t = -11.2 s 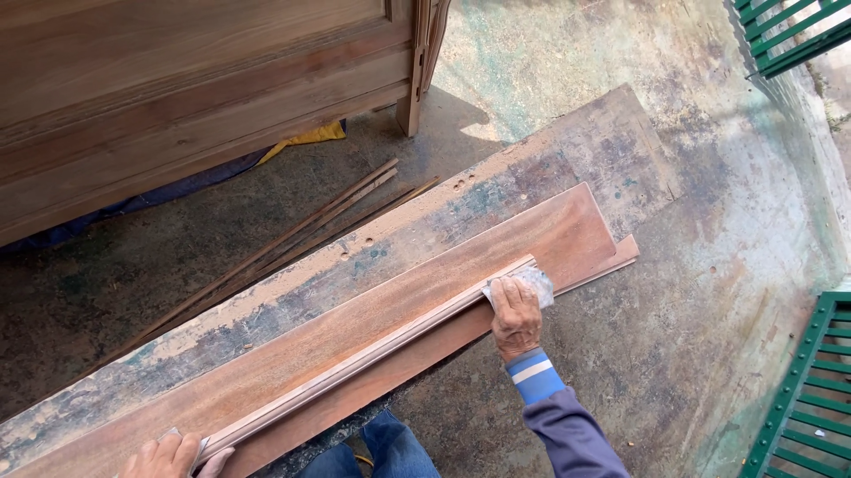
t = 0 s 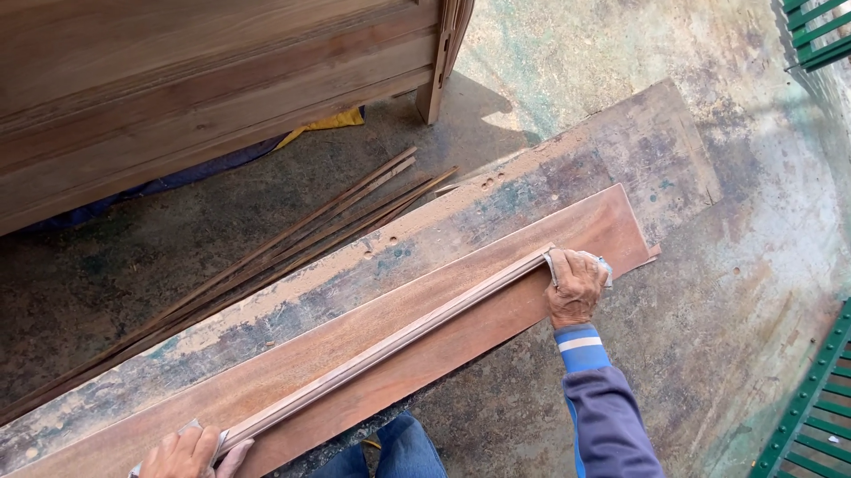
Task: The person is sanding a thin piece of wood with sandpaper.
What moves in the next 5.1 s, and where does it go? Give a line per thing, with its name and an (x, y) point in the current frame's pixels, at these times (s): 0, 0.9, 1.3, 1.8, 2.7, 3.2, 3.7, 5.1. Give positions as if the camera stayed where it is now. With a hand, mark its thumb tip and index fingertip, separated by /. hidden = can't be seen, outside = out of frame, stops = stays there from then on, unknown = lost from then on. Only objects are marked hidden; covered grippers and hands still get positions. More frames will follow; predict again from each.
long thin wooden molding strip: (299, 396) (279, 409) (281, 411) (284, 405) (276, 409) (270, 411) (270, 413) (281, 406)
crumpled gray sandpaper: (580, 267) (491, 309) (545, 273) (512, 289) (492, 304) (470, 320) (427, 347) (443, 336)
folded gray sandpaper: (179, 451) (188, 449) (188, 450) (191, 445) (190, 446) (189, 444) (189, 447) (197, 445)
left hand: (244, 450)/(216, 430) (264, 435)/(230, 434) (263, 437)/(230, 435) (263, 432)/(230, 428) (263, 431)/(231, 431) (264, 431)/(231, 431) (264, 432)/(232, 430) (272, 428)/(241, 428)
right hand: (561, 268)/(554, 250) (476, 314)/(464, 297) (533, 278)/(525, 261) (499, 295)/(485, 280) (459, 311)/(451, 299) (438, 329)/(431, 314) (404, 344)/(402, 332) (428, 326)/(429, 320)

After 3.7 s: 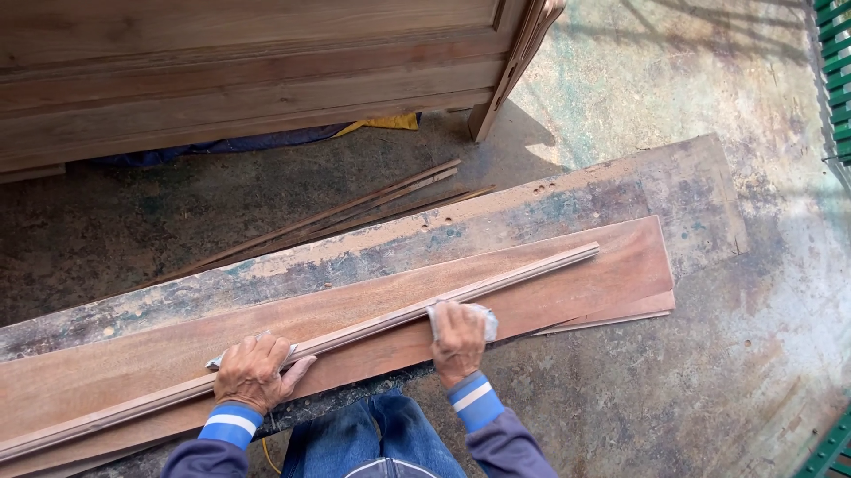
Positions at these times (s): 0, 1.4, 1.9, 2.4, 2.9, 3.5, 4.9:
crumpled gray sandpaper: (465, 320) (481, 315) (505, 305) (491, 302) (505, 283) (459, 295) (434, 302)
right hand: (445, 314)/(445, 302) (469, 303)/(471, 297) (481, 304)/(482, 288) (464, 309)/(470, 287) (476, 296)/(482, 274) (451, 303)/(452, 283) (419, 325)/(414, 299)

